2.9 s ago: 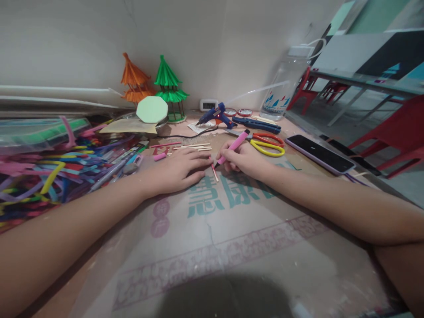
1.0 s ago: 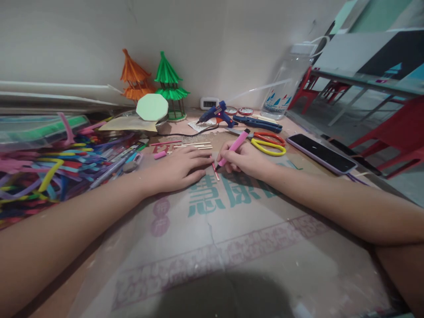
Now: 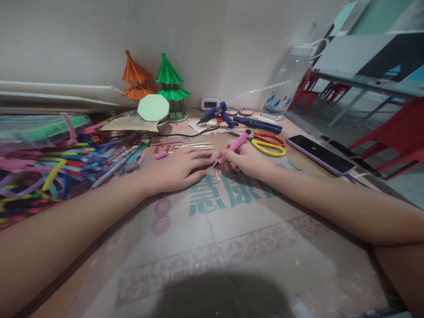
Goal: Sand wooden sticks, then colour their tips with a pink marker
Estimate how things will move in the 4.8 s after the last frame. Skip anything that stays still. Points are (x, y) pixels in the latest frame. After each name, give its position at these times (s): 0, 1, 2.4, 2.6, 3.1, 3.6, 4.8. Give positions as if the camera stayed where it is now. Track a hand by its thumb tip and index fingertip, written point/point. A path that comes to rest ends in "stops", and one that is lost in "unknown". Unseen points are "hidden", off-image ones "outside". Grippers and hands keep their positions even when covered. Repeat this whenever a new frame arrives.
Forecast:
right hand: (219, 153)/(220, 159) (221, 163)/(225, 169) (221, 163)/(223, 168) (220, 164)/(223, 169) (221, 155)/(221, 161) (221, 157)/(222, 163) (220, 153)/(221, 161)

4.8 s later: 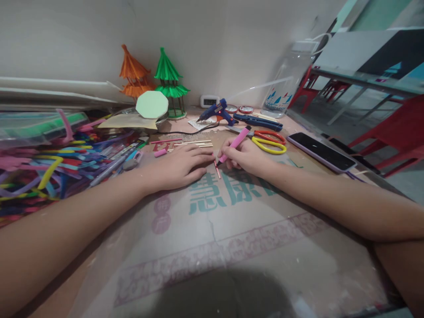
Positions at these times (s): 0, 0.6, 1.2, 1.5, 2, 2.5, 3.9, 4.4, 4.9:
right hand: (221, 151)/(221, 158) (220, 146)/(220, 153) (222, 153)/(222, 160) (221, 152)/(222, 158) (224, 161)/(226, 166) (222, 157)/(223, 162) (222, 162)/(225, 166) (220, 152)/(221, 159) (218, 145)/(216, 150)

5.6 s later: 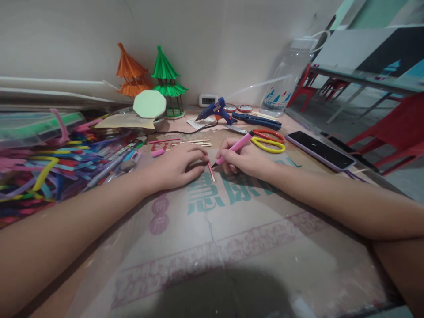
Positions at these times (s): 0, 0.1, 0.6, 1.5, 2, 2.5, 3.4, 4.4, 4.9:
right hand: (218, 154)/(220, 159) (216, 154)/(220, 158) (218, 162)/(220, 166) (217, 162)/(220, 166) (219, 163)/(222, 168) (218, 159)/(220, 163) (217, 158)/(219, 163) (213, 166)/(221, 161) (213, 167)/(219, 165)

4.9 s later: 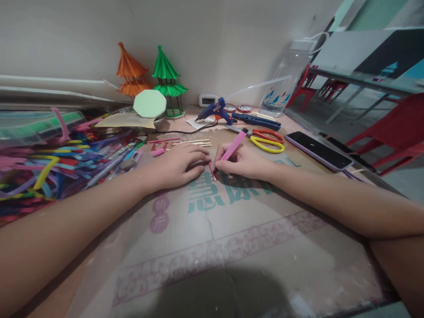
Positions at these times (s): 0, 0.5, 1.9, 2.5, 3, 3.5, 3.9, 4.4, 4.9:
right hand: (213, 166)/(219, 165) (215, 168)/(219, 167) (218, 170)/(221, 169) (218, 171)/(221, 170) (216, 154)/(223, 157) (214, 156)/(218, 160) (215, 160)/(219, 164) (213, 152)/(219, 156) (213, 156)/(218, 159)

